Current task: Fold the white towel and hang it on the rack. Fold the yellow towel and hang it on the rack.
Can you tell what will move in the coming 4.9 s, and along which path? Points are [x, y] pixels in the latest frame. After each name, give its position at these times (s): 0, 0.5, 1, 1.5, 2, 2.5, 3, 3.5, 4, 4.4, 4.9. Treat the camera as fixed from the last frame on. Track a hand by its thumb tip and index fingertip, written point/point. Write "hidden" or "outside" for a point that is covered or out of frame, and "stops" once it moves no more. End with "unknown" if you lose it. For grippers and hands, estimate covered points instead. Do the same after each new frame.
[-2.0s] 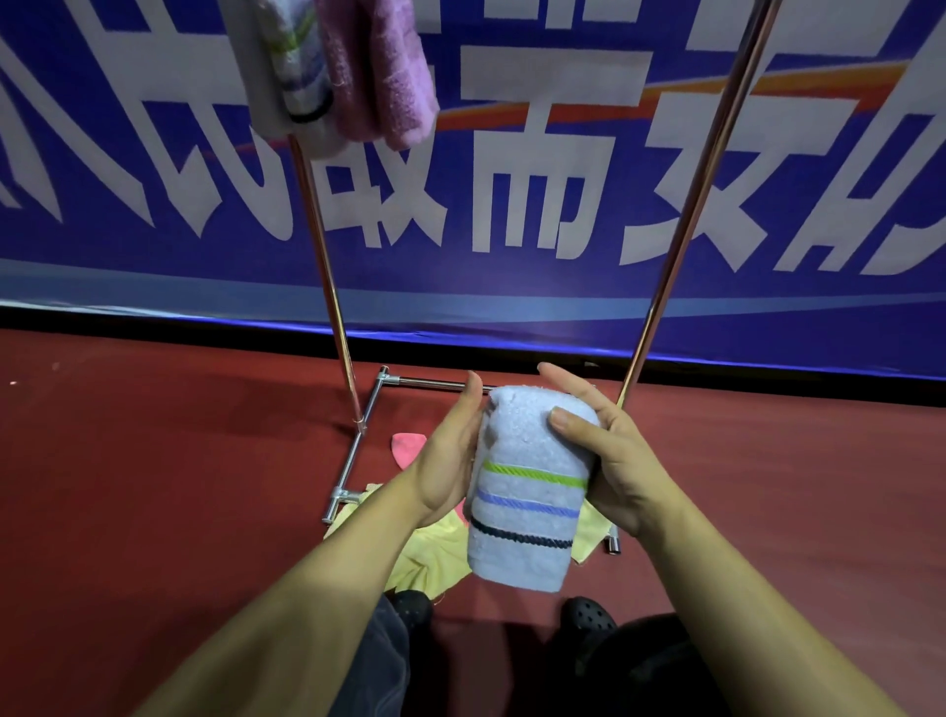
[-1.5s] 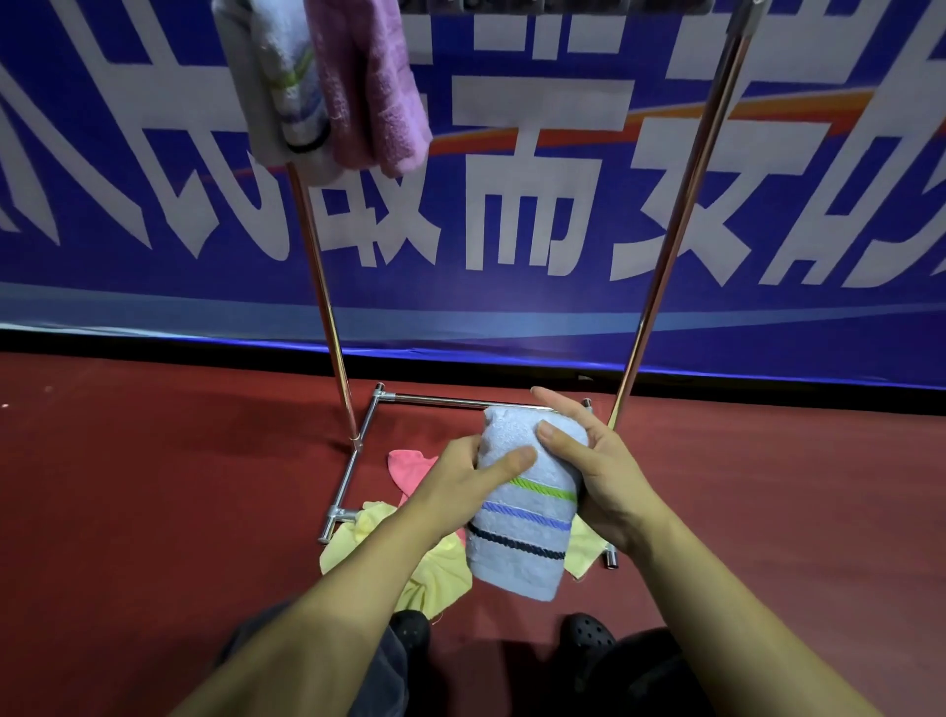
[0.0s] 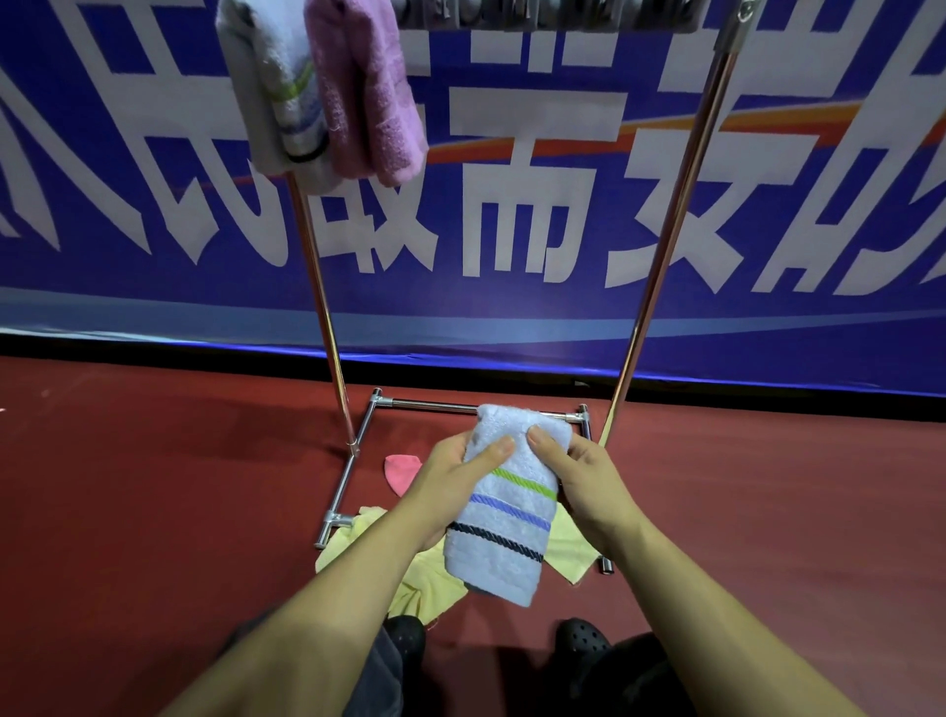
white striped towel: [506, 503] [485, 468] [487, 449] [509, 452] [514, 429] [488, 144] [447, 7] [441, 79] [447, 92] stops
left hand: [512, 440]/[518, 445] [474, 410]/[482, 414] [482, 424]/[481, 415] [509, 446]/[524, 428] [488, 397]/[494, 423] [428, 62]/[448, 84] outside [419, 86]/[427, 74] [420, 202]/[407, 167] [429, 369]/[419, 337] [422, 509]/[417, 487]
right hand: [531, 432]/[512, 432] [483, 510]/[473, 491] [498, 469]/[503, 452] [514, 433]/[499, 449] [540, 411]/[529, 430] [550, 85]/[525, 43] outside [468, 86]/[452, 65] [477, 162]/[479, 125] [483, 383]/[489, 346] [482, 522]/[485, 498]

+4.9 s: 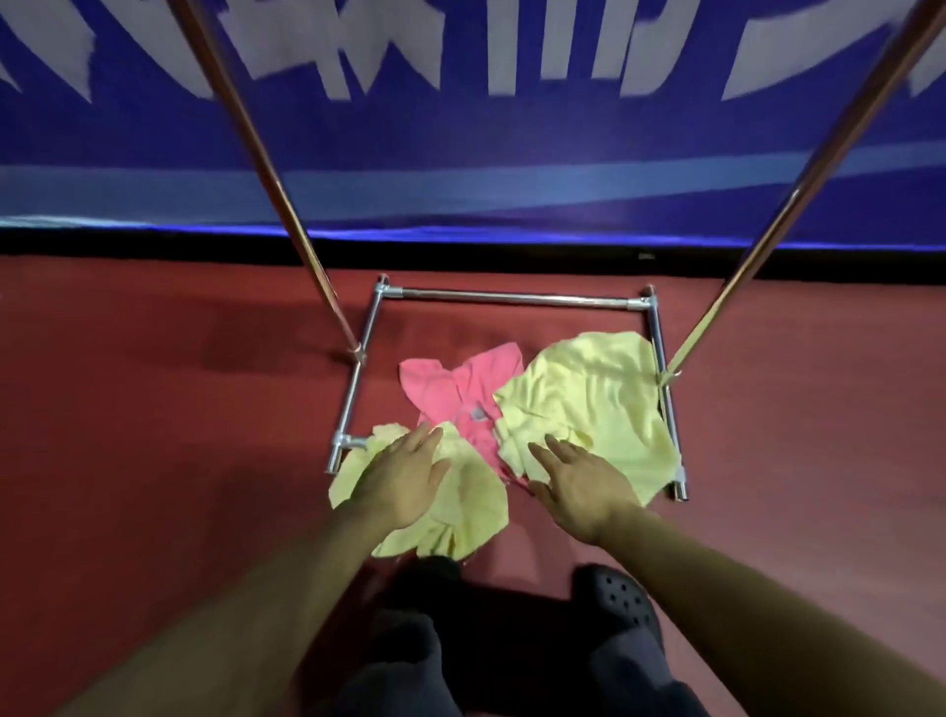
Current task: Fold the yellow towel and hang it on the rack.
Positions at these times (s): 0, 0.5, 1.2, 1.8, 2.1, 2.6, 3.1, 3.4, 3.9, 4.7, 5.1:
yellow terry towel: [436, 495] [429, 475] [466, 598] hidden hidden hidden hidden hidden hidden hidden hidden
left hand: [448, 457]/[439, 422] [438, 505]/[432, 503] [506, 308]/[482, 327] unknown
right hand: [532, 476]/[533, 437] [495, 517]/[498, 484] [561, 456]/[572, 413] outside [856, 547]/[763, 482] [804, 574]/[519, 587] unknown

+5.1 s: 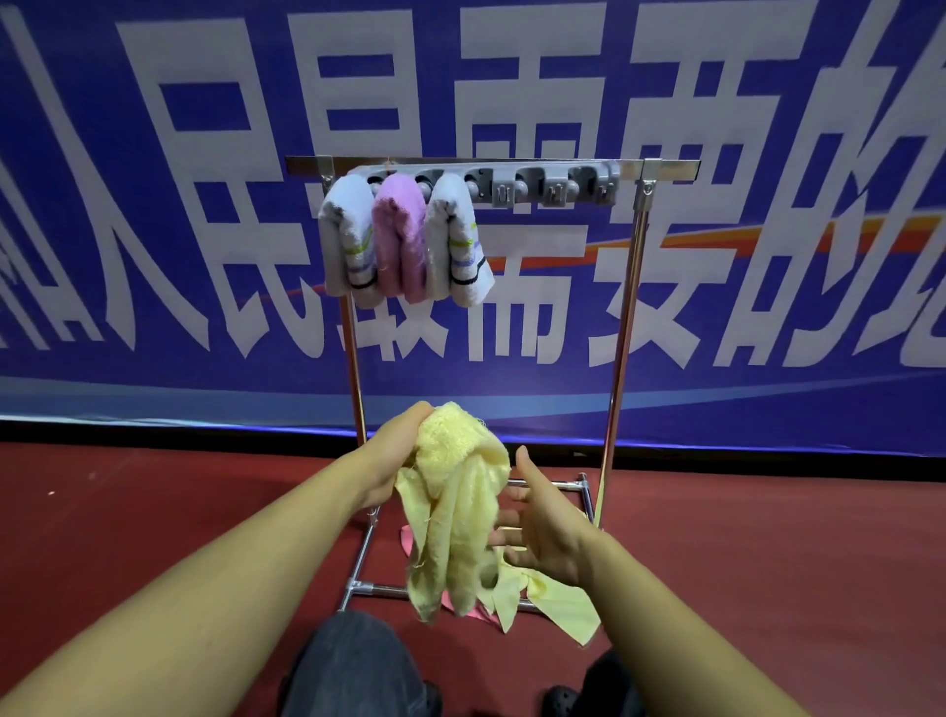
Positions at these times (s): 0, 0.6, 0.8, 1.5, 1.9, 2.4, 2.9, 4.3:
yellow terry towel: [451, 503] [455, 509] [473, 505] [486, 494] [496, 494] [493, 488] [497, 467] [491, 476]
left hand: [438, 413]/[440, 439] [438, 418]/[436, 430] [401, 419]/[406, 429] [385, 389]/[387, 382] [380, 401]/[389, 397] [381, 412]/[383, 405] [398, 407]/[389, 382] [377, 370]/[380, 360]
right hand: [519, 448]/[480, 501] [551, 436]/[538, 456] [584, 434]/[587, 454] [621, 424]/[607, 421] [615, 429]/[598, 426] [609, 396]/[608, 384] [603, 399]/[608, 372] [628, 387]/[631, 379]

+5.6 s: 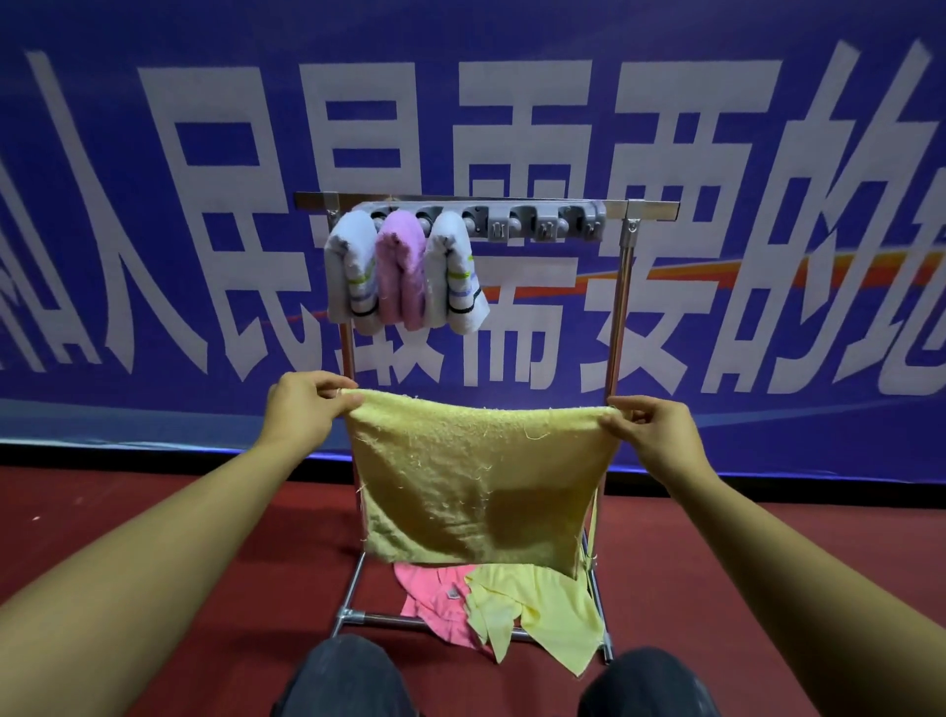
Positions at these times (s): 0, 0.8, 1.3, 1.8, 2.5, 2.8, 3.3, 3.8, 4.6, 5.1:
yellow terry towel: [476, 482] [492, 501] [487, 541] [484, 569] [486, 572] [479, 570] [493, 572] [503, 548] [511, 539] [506, 531]
left hand: [360, 396]/[354, 389] [370, 423]/[366, 419] [375, 471]/[375, 472] [394, 502]/[392, 508] [475, 503]/[470, 508] [476, 501]/[474, 506] [452, 478]/[493, 505] [441, 512]/[460, 488] [473, 536]/[471, 520] [459, 512]/[452, 504]
right hand: [604, 416]/[610, 399] [622, 428]/[623, 433] [605, 463]/[604, 473] [568, 495]/[569, 509] [486, 499]/[483, 509] [482, 498]/[480, 505] [480, 507]/[493, 509] [515, 486]/[513, 487] [534, 478]/[525, 476] [544, 475]/[537, 474]

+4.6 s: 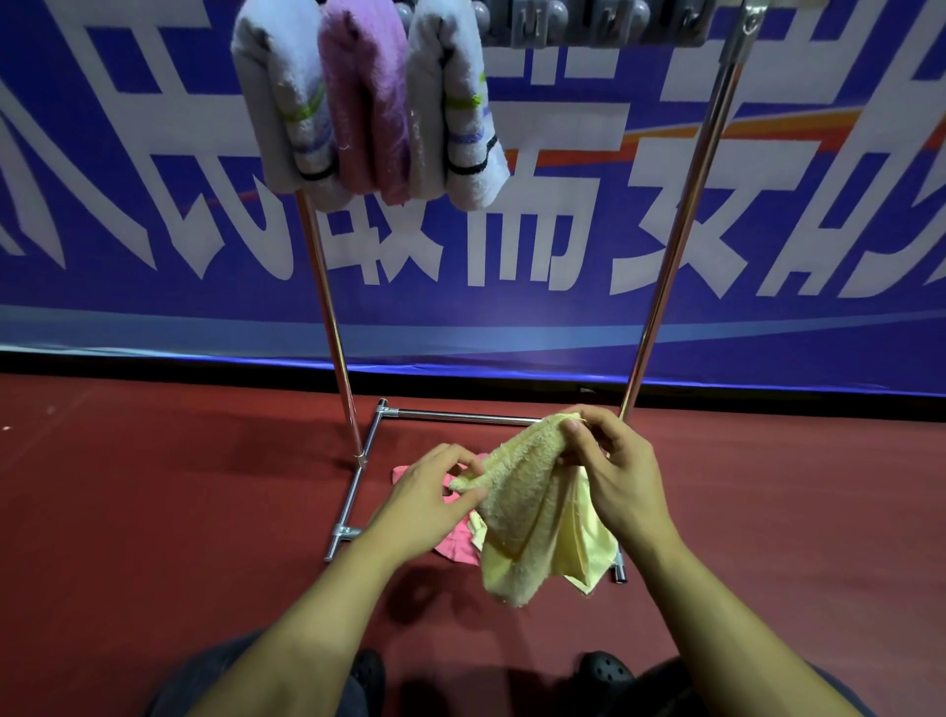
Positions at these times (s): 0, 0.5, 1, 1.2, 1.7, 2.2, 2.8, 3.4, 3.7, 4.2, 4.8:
yellow terry towel: [535, 503] [528, 489] [504, 493] [507, 505] [546, 515] [513, 540] [502, 550] [505, 531] [505, 517] [503, 523] [508, 424]
left hand: [483, 492]/[481, 472] [464, 461]/[455, 448] [464, 444]/[449, 436] [463, 448]/[464, 438] [499, 530]/[547, 491] [492, 509]/[496, 482] [473, 490]/[498, 489] [486, 479]/[477, 475] [499, 468]/[481, 429] [515, 459]/[504, 472] [518, 309]/[512, 314]
right hand: [570, 424]/[559, 422] [583, 418]/[575, 417] [588, 419]/[576, 426] [589, 421]/[578, 428] [584, 434]/[574, 443] [527, 467]/[524, 475] [499, 490]/[499, 489] [519, 468]/[522, 465] [532, 448]/[525, 443] [531, 438]/[524, 418] [490, 516]/[491, 488]

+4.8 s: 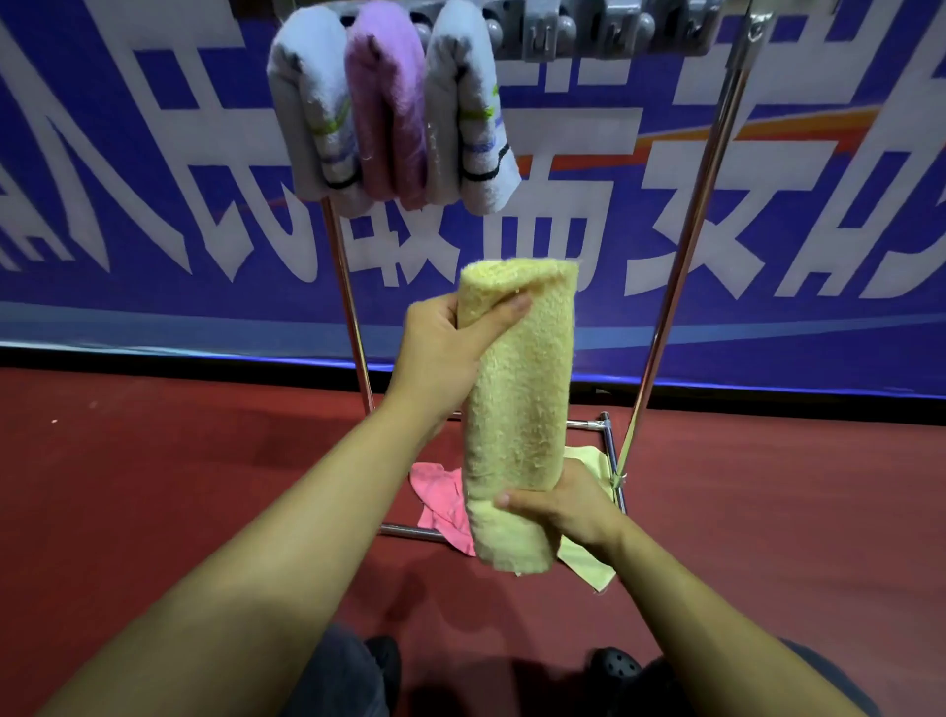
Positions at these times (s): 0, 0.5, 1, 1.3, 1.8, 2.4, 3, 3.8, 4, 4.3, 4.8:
yellow terry towel: [516, 414] [538, 416] [517, 481] [522, 513] [522, 506] [520, 518] [513, 508] [494, 479] [486, 479] [489, 493] [520, 473]
left hand: [524, 305]/[518, 310] [552, 312]/[548, 321] [491, 356]/[485, 370] [497, 410]/[487, 406] [521, 444]/[524, 443] [528, 460]/[519, 465] [510, 442]/[517, 449] [486, 408]/[487, 426] [480, 417]/[482, 427] [484, 422]/[488, 446] [502, 433]/[511, 444]
right hand: [499, 502]/[501, 477] [523, 459]/[535, 404] [522, 464]/[531, 377] [522, 459]/[510, 408] [529, 431]/[522, 396] [539, 423]/[525, 403] [534, 430]/[525, 439] [480, 506]/[474, 486] [510, 451]/[520, 437] [498, 456]/[491, 448] [525, 441]/[512, 458]

